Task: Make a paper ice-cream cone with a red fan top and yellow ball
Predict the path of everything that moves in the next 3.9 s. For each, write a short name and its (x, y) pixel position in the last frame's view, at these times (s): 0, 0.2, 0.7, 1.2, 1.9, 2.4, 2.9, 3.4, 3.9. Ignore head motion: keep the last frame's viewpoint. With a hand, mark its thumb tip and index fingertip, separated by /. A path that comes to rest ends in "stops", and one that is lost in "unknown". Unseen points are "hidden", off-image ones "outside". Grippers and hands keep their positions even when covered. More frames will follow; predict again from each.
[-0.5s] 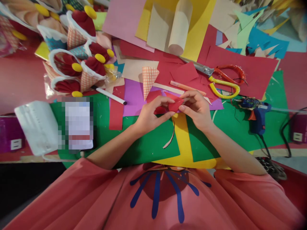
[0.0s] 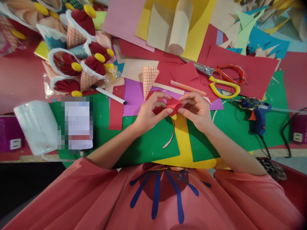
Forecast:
left hand: (174, 109)/(169, 100) (171, 103)/(167, 96) (167, 103)/(166, 92) (173, 109)/(175, 100) (177, 118)/(177, 102) (177, 115)/(176, 103) (173, 106)/(170, 102) (177, 119)/(172, 103) (177, 120)/(174, 104)

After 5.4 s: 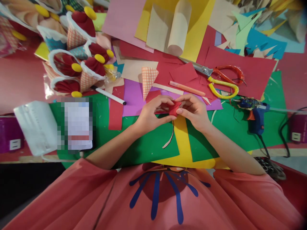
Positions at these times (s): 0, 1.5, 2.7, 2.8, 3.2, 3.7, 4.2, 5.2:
red pleated paper fan: (175, 109) (176, 110) (174, 111) (175, 110) (169, 115) (164, 120) (167, 116) (165, 120)
left hand: (177, 119)/(173, 107) (175, 113)/(172, 109) (179, 118)/(172, 108) (178, 115)/(171, 104) (178, 129)/(179, 107) (170, 126)/(166, 123) (165, 114)/(162, 115) (167, 122)/(163, 123)
right hand: (175, 111)/(175, 102) (175, 113)/(174, 105) (173, 114)/(174, 107) (177, 109)/(174, 104) (174, 114)/(168, 112) (173, 123)/(165, 124) (170, 116)/(171, 121) (169, 121)/(170, 123)

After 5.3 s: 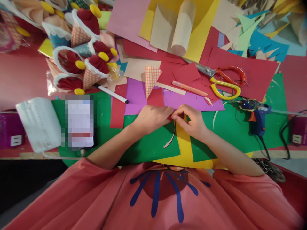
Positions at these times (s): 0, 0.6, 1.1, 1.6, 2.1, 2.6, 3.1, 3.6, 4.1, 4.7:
red pleated paper fan: (170, 117) (170, 115) (167, 118) (167, 105) (180, 95) stops
orange checkered paper cone: (152, 79) (152, 79) (152, 79) (152, 79) (152, 79) (159, 81) (169, 104) (166, 100) (168, 99) (166, 94)
blue hot glue gun: (257, 113) (257, 113) (257, 113) (257, 113) (257, 113) (257, 113) (257, 113) (257, 111) (289, 105) (220, 87)
left hand: (170, 115)/(165, 118) (166, 112)/(165, 113) (167, 117)/(164, 121) (169, 108)/(170, 95) (159, 93)/(164, 82) (157, 91)/(153, 67) (171, 111)/(174, 97) (168, 113)/(170, 99) (166, 112)/(170, 97) (167, 104)/(168, 91)
right hand: (171, 115)/(173, 119) (168, 111)/(175, 118) (173, 118)/(169, 120) (180, 106)/(179, 110) (189, 95)/(184, 93) (184, 99)/(182, 102) (190, 113)/(187, 112) (250, 124)/(259, 123) (262, 115)/(269, 113) (201, 96)/(203, 101)

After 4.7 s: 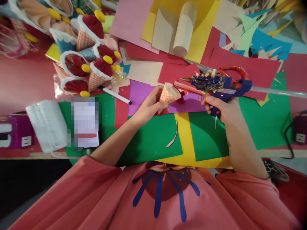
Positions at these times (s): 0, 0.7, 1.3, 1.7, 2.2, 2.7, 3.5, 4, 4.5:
orange checkered paper cone: (168, 95) (171, 96) (171, 97) (172, 98) (172, 98) (173, 99) (173, 99) (172, 100) (170, 99)
blue hot glue gun: (222, 88) (213, 96) stops
left hand: (169, 105)/(170, 92) (176, 105)/(172, 94) (173, 105)/(173, 95) (171, 104)/(174, 97) (170, 105)/(171, 97) (176, 102)/(174, 101) (172, 97)/(173, 101) (167, 94)/(171, 97) (165, 90)/(170, 101)
right hand: (203, 96)/(205, 101) (192, 102)/(199, 105) (194, 102)/(198, 103) (191, 103)/(198, 104) (191, 103)/(198, 105) (192, 103)/(199, 106) stops

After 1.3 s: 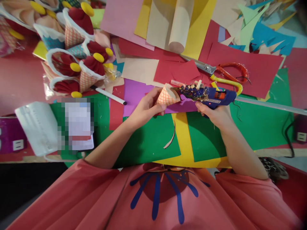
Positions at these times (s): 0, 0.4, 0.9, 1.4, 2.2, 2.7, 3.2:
left hand: (169, 105)/(170, 94) (168, 104)/(170, 97) (166, 105)/(167, 96) (172, 102)/(171, 100) (167, 97)/(170, 101) (162, 94)/(167, 97) (160, 90)/(167, 100)
right hand: (192, 102)/(196, 102) (189, 102)/(196, 103) (188, 103)/(196, 104) (189, 102)/(197, 106) stops

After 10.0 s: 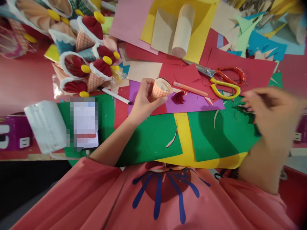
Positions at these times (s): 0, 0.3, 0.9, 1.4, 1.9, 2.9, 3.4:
red pleated paper fan: (179, 97) (179, 97) (188, 89) (176, 98) (173, 99) (172, 100) (171, 101)
orange checkered paper cone: (161, 89) (162, 91) (165, 95) (164, 97) stops
left hand: (166, 99)/(158, 86) (168, 101)/(160, 84) (170, 105)/(163, 86) (173, 106)/(167, 90) (171, 106)/(167, 91) (168, 105)/(167, 91) (168, 106)/(167, 93)
right hand: (246, 95)/(242, 95) (185, 92)/(184, 94) (198, 82)/(194, 87) (187, 94)/(181, 96) (185, 95)/(179, 98) (181, 96)/(174, 98) (181, 97)/(174, 97)

